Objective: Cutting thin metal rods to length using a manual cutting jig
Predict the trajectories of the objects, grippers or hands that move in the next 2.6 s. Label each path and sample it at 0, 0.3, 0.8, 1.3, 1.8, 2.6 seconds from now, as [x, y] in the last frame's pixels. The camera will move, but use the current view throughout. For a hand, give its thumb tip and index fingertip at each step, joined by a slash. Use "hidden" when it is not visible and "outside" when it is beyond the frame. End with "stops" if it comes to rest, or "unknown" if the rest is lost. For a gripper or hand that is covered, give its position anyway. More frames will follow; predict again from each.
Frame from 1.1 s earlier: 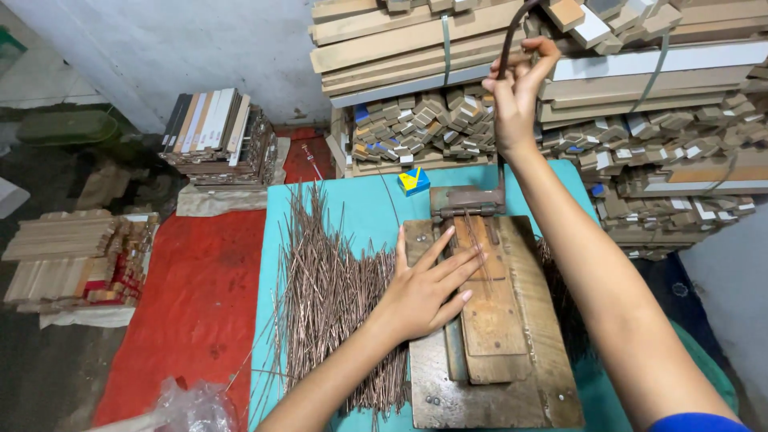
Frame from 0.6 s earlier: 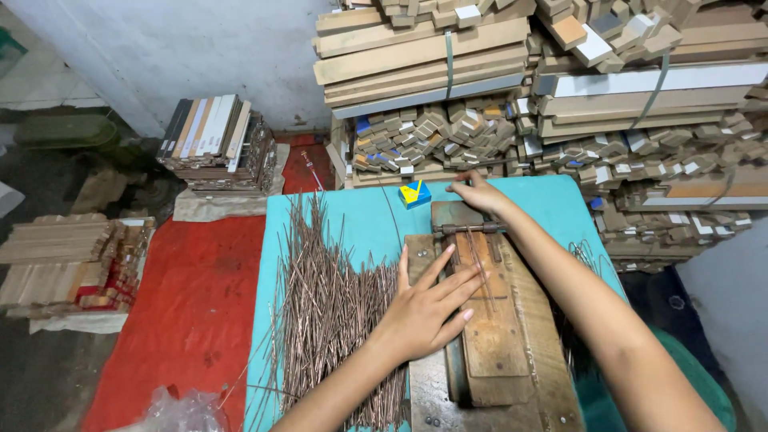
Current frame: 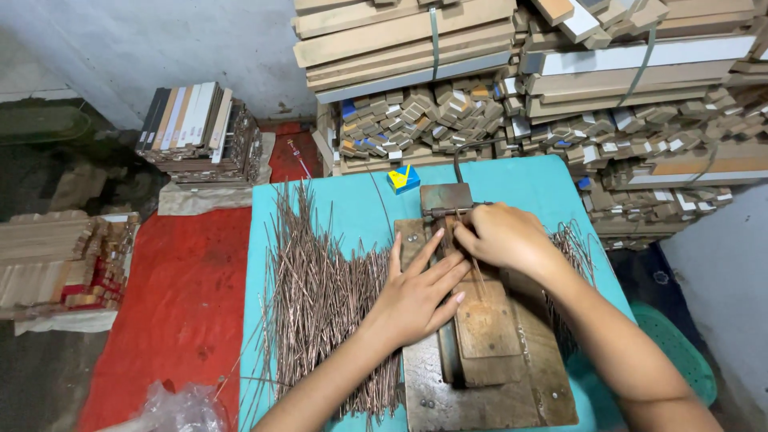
thin copper rods: [474, 262] [463, 226] [537, 198] hidden hidden hidden
left hand: [460, 296]/[468, 266] [464, 321]/[468, 266] [421, 372]/[412, 314] [429, 375]/[423, 321] [359, 327]/[342, 301] [351, 318]/[346, 310]
right hand: [457, 226]/[473, 242] [458, 178]/[470, 184] [552, 213]/[579, 243] [564, 267]/[564, 277] [552, 291]/[552, 293] [513, 318]/[512, 315]

